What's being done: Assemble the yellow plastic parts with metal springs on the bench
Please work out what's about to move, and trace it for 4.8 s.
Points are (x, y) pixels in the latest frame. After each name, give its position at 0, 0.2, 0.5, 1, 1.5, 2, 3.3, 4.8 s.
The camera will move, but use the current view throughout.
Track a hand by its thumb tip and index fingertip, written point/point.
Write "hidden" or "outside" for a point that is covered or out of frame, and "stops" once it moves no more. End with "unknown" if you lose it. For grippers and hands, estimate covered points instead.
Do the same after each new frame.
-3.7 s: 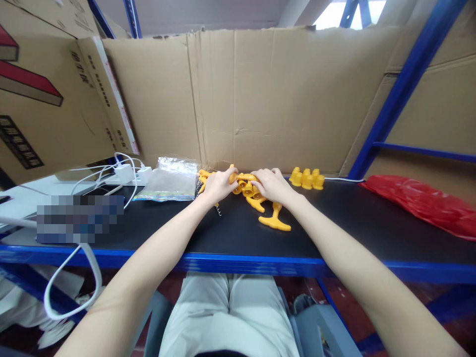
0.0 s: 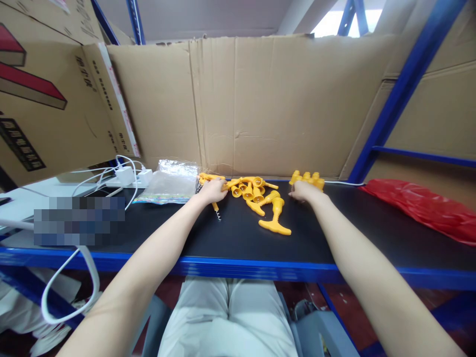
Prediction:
yellow T-handle with metal spiral: (234, 182) (235, 182) (235, 165) (263, 165) (242, 175) (236, 178) (234, 185) (232, 187)
yellow plastic corkscrew sleeve: (224, 186) (225, 187) (224, 173) (248, 182) (255, 181) (251, 181) (253, 182) (254, 187)
left hand: (225, 190)/(227, 184) (224, 190)/(224, 185) (226, 175)/(227, 169) (252, 189)/(255, 176) (243, 183)/(250, 173) (238, 185)/(239, 179) (242, 188)/(240, 190) (235, 193)/(234, 188)

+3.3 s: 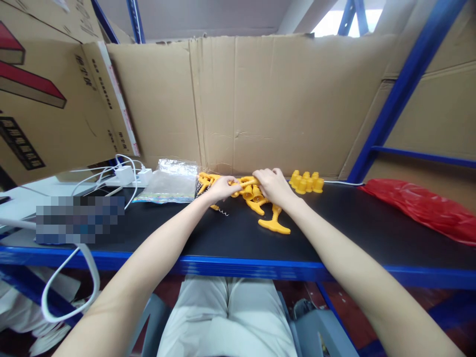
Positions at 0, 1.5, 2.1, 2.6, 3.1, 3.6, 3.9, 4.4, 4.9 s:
yellow T-handle with metal spiral: (234, 184) (232, 187) (231, 186) (215, 177) (213, 168) (209, 169) (210, 170) (215, 174) (218, 175)
yellow plastic corkscrew sleeve: (253, 181) (253, 186) (255, 186) (279, 168) (330, 181) (325, 183) (321, 185) (313, 189) (313, 189)
left hand: (242, 188)/(239, 189) (234, 192)/(234, 187) (234, 192)/(233, 187) (219, 184)/(222, 181) (216, 179)/(217, 172) (212, 183)/(217, 170) (212, 185)/(216, 171) (215, 182)/(218, 176) (214, 177)/(218, 175)
right hand: (262, 181)/(255, 180) (254, 191)/(251, 186) (254, 190)/(254, 186) (277, 172)/(281, 168) (323, 181)/(332, 182) unknown

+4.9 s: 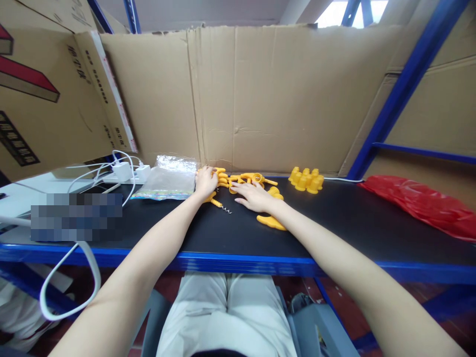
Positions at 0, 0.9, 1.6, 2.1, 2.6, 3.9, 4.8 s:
yellow T-handle with metal spiral: (216, 203) (211, 192) (212, 185) hidden hidden hidden hidden
yellow T-handle with metal spiral: hidden hidden (236, 184) (238, 168) (231, 174) (234, 178) (233, 178)
yellow plastic corkscrew sleeve: hidden hidden (250, 191) (252, 175) (248, 175) (250, 179) (252, 177)
left hand: (214, 174)/(218, 172) (210, 193)/(217, 193) (218, 186)/(226, 187) (226, 188)/(229, 186) (231, 179)/(231, 171) (238, 182)/(236, 177) (238, 182)/(236, 178)
right hand: (237, 198)/(231, 189) (240, 196)/(235, 185) (244, 193)/(245, 185) (254, 179)/(249, 177) (254, 180)/(246, 178) (251, 183)/(250, 179) (259, 180)/(254, 177)

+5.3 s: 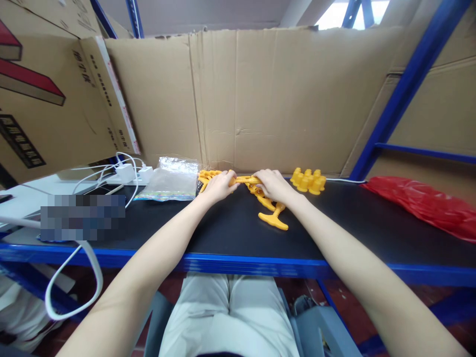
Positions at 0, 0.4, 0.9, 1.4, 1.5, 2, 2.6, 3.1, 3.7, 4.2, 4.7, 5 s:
yellow T-handle with metal spiral: (234, 179) (222, 175) (212, 168) (214, 170) (215, 170) (220, 173) (220, 173) (220, 173) hidden hidden hidden hidden
yellow T-handle with metal spiral: hidden (244, 180) (244, 180) (244, 180) (244, 180) (244, 180) (241, 181) (241, 182) (238, 160) (231, 173) (233, 180) (234, 175)
yellow plastic corkscrew sleeve: (254, 180) (310, 158) (319, 174) (326, 188) stops
yellow plastic corkscrew sleeve: hidden hidden hidden hidden hidden hidden (254, 188) (254, 188) (253, 169) (250, 178) stops
left hand: (237, 184)/(235, 180) (224, 178)/(220, 177) (213, 176)/(217, 172) (217, 179)/(222, 171) (219, 180)/(222, 172) (220, 184)/(226, 175) (227, 184)/(228, 176) (230, 188)/(226, 177) (231, 180)/(229, 162) (231, 178)/(233, 172) (237, 183)/(237, 180) (235, 178)/(235, 171)
right hand: (259, 183)/(255, 181) (304, 161)/(311, 157) unknown

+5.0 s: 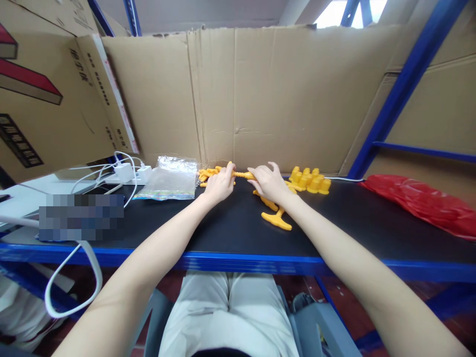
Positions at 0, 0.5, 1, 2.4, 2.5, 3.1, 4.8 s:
yellow T-handle with metal spiral: (233, 174) (234, 177) (234, 179) (234, 184) (233, 183) (224, 174) (226, 171)
yellow plastic corkscrew sleeve: (251, 176) (252, 181) (252, 176) (252, 180) (252, 182) (260, 173) hidden
left hand: (234, 177)/(234, 170) (235, 181)/(237, 174) (237, 181)/(237, 176) (238, 186)/(236, 184) (236, 186)/(234, 181) (223, 178)/(225, 176) (229, 186)/(227, 177)
right hand: (252, 180)/(249, 172) (250, 184)/(250, 180) (257, 177)/(254, 177) (254, 181)/(250, 178) (252, 184)/(249, 179) (264, 176)/(258, 172) unknown

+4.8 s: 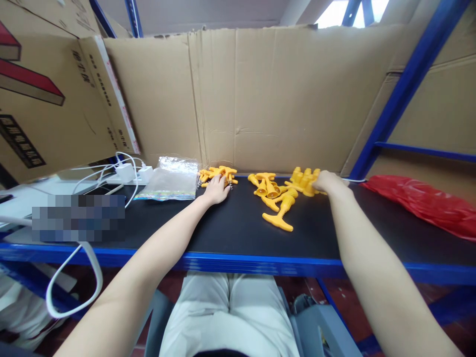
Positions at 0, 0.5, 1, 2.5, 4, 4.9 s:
yellow T-handle corkscrew with sleeve: (283, 211) (283, 211) (283, 211) (263, 197) (259, 198) (259, 198)
yellow T-handle with metal spiral: (268, 177) (268, 177) (269, 178) (265, 162) (235, 180) (211, 172)
yellow plastic corkscrew sleeve: hidden (274, 190) (277, 187) (279, 173) (259, 178) hidden
left hand: (229, 186)/(227, 177) (231, 189)/(227, 178) (232, 189)/(229, 186) (260, 202)/(265, 196) (236, 184)/(236, 177) (215, 174)/(216, 170)

